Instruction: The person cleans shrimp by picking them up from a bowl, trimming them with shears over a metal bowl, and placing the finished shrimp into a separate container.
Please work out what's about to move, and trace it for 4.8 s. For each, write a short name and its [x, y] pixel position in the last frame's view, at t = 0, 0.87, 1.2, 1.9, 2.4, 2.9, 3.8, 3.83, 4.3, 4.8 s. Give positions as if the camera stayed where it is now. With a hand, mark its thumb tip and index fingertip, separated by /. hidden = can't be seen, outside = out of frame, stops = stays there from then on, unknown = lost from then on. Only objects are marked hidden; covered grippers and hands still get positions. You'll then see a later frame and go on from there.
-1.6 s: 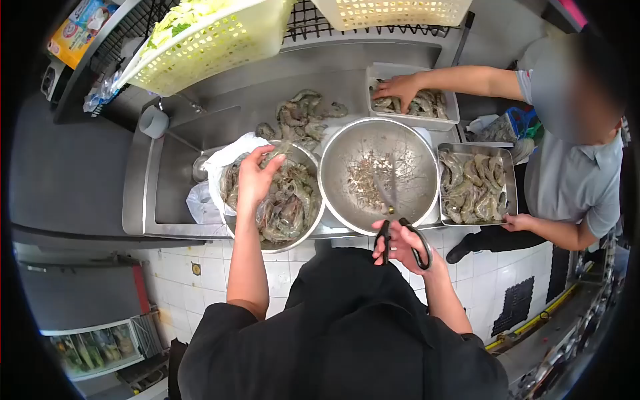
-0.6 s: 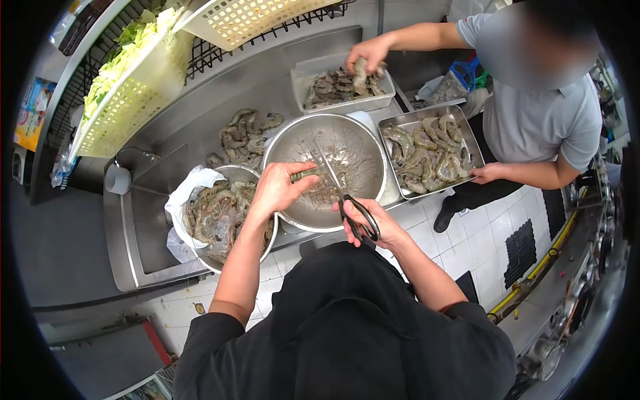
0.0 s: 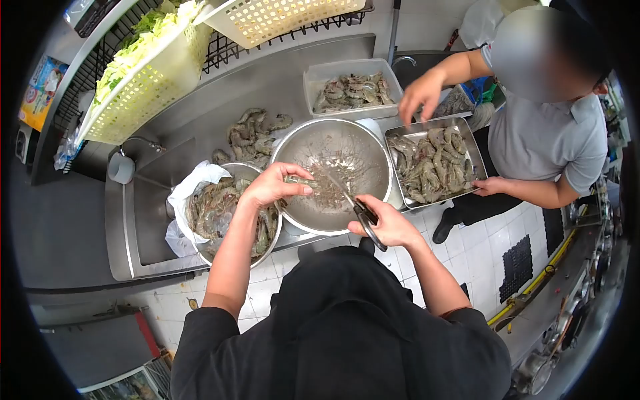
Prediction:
black-handled kitchen shears: [355, 205] [362, 207] [361, 210] [359, 214] [364, 220] [363, 215] [344, 210] [344, 211] [332, 217] [330, 197]
raw grey shrimp: [298, 182] [295, 177] [287, 172] [301, 121] [314, 109] hidden hidden hidden hidden hidden
raw grey shrimp: hidden hidden hidden hidden hidden hidden hidden hidden [210, 194] [293, 180]
left hand: [309, 191]/[311, 179] [285, 157]/[305, 164] [285, 167]/[289, 157] [293, 123]/[292, 121] [303, 115]/[302, 104] [246, 133]/[251, 132] [211, 211]/[211, 206] [211, 211]/[211, 207] [214, 201]/[205, 197] [305, 188]/[300, 172]
right hand: [348, 230]/[355, 203] [352, 227]/[359, 215] [351, 226]/[359, 215] [353, 232]/[358, 222] [356, 238]/[363, 226] [355, 233]/[358, 224] [336, 226]/[343, 218] [336, 227]/[342, 218] [334, 229]/[324, 229] [341, 196]/[320, 211]

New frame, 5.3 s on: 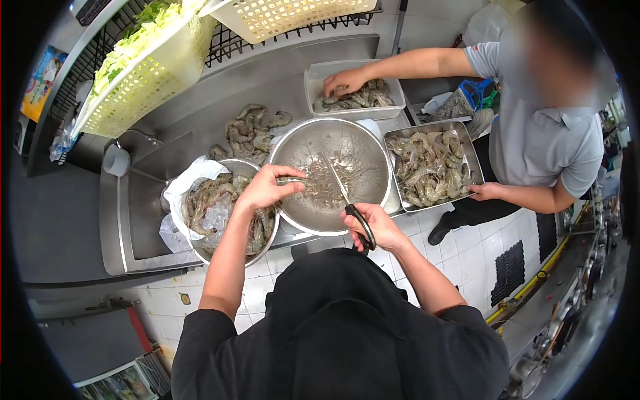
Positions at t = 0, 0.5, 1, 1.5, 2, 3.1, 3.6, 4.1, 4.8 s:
black-handled kitchen shears: [349, 204] [353, 211] [359, 215] [362, 221] [342, 210] [336, 195] [351, 209] [347, 211] [360, 221]
raw grey shrimp: hidden hidden hidden hidden [250, 223] [299, 175] [313, 180] [302, 186] hidden
left hand: [302, 187]/[304, 175] [303, 188]/[308, 187] [309, 86]/[309, 95] [206, 170]/[208, 168] [252, 231]/[242, 227] [305, 183]/[299, 170] [323, 189]/[316, 176] [314, 201]/[319, 190] [312, 93]/[315, 102]
right hand: [344, 218]/[343, 222] [351, 238]/[355, 221] [356, 227]/[350, 233] [373, 222]/[363, 242] [343, 214]/[341, 228] [342, 196]/[325, 213] [351, 214]/[349, 229] [349, 242]/[359, 213] [353, 241]/[356, 230]

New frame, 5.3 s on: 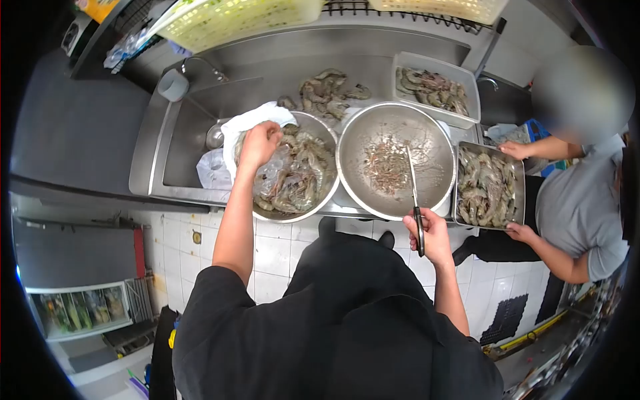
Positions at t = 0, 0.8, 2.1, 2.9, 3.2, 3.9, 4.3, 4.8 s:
black-handled kitchen shears: [416, 205] [389, 205] [413, 207] [410, 203] [406, 196] [408, 200] [423, 205] [420, 203]
raw grey shrimp: hidden [294, 180] [371, 160] [358, 164] [358, 163] [366, 162] [344, 95] hidden
left hand: [279, 135]/[278, 127] [296, 168]/[299, 166] [384, 172]/[386, 163] [374, 168]/[379, 163] [378, 171]/[378, 169] [386, 168]/[385, 169] [345, 80]/[346, 85] [308, 109]/[308, 116]
right hand: [404, 219]/[409, 215] [388, 224]/[379, 216] [402, 224]/[409, 207] [398, 226]/[418, 197] [399, 225]/[415, 197] [400, 227]/[412, 212] [410, 221]/[418, 214] [407, 218]/[413, 211]

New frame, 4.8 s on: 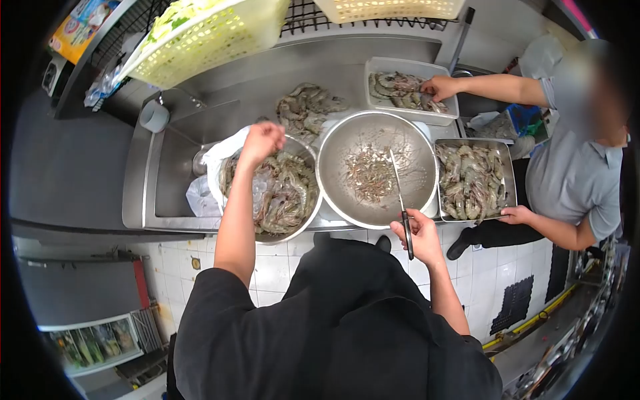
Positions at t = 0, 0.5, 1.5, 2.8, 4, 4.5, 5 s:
black-handled kitchen shears: [403, 208] [383, 205] [372, 203] [391, 203] [392, 187] [383, 205] [380, 214]
raw grey shrimp: hidden hidden hidden hidden hidden [265, 151] [340, 163]
left hand: [282, 130]/[283, 136] [315, 175]/[304, 172] [344, 180]/[344, 164] [356, 186]/[358, 183] [302, 185]/[287, 187] [270, 154]/[271, 155] [346, 169]/[340, 155]
right hand: [391, 225]/[397, 217] [373, 224]/[381, 212] [375, 215]/[361, 213] [386, 232]/[396, 208] [381, 211]/[397, 184] [371, 225]/[383, 199] [384, 224]/[370, 226]

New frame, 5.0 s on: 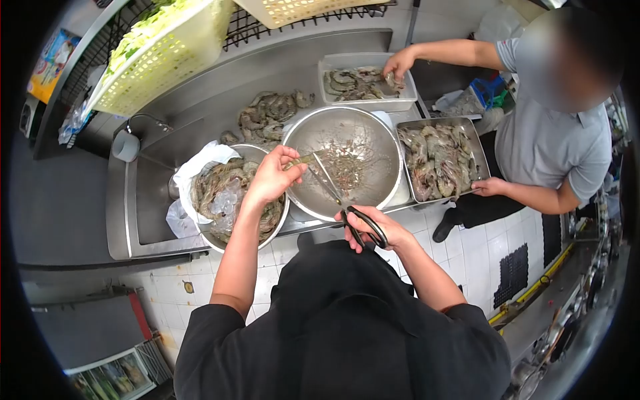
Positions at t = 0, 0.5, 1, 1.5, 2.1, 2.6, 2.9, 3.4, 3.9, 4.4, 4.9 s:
black-handled kitchen shears: [343, 205] [356, 197] [365, 200] [374, 192] [372, 199] [353, 193] [351, 193] [336, 196] [353, 186] [348, 188] [363, 190]
raw grey shrimp: [298, 162] [313, 170] [309, 174] [302, 147] hidden hidden hidden hidden hidden hidden hidden
raw grey shrimp: hidden hidden hidden hidden hidden hidden [257, 183] [283, 150] [298, 155] [323, 163] [320, 163]
left hand: [304, 167]/[297, 155] [326, 176]/[321, 164] [328, 180]/[326, 173] [303, 129]/[308, 135] [240, 125]/[250, 125] [280, 192]/[272, 187] [259, 187]/[255, 181] [287, 151]/[277, 150] [304, 156]/[297, 153] [324, 158]/[324, 154] [313, 153]/[319, 154]
right hand: [347, 214]/[337, 219] [357, 203]/[350, 214] [359, 226]/[366, 195] [366, 215]/[377, 199] [363, 218]/[375, 204] [347, 213]/[359, 197] [342, 215]/[351, 196] [340, 206]/[329, 214] [355, 194]/[350, 209] [338, 205]/[345, 206] [352, 201]/[358, 205]

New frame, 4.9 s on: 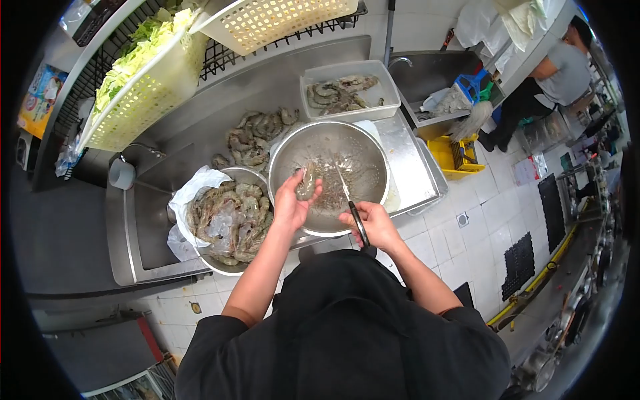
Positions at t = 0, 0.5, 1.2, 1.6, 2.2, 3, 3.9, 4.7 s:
black-handled kitchen shears: [351, 204] [359, 205] [364, 220] [347, 217] [324, 207] [331, 210] [353, 208] [341, 201]
raw grey shrimp: hidden hidden hidden [255, 195] [281, 169] [305, 191] hidden hidden
left hand: [299, 172]/[306, 172] [294, 100]/[296, 101] [246, 207]/[246, 206] [256, 200]/[249, 192] [285, 177]/[276, 165] [302, 181]/[302, 176] [301, 106]/[302, 109] [184, 214]/[184, 212]
right hand: [340, 216]/[348, 219] [350, 219]/[357, 225] [371, 228]/[368, 243] [347, 229]/[345, 234] [334, 207]/[317, 229] [321, 233]/[335, 227] [344, 224]/[352, 228] [334, 217]/[341, 218]

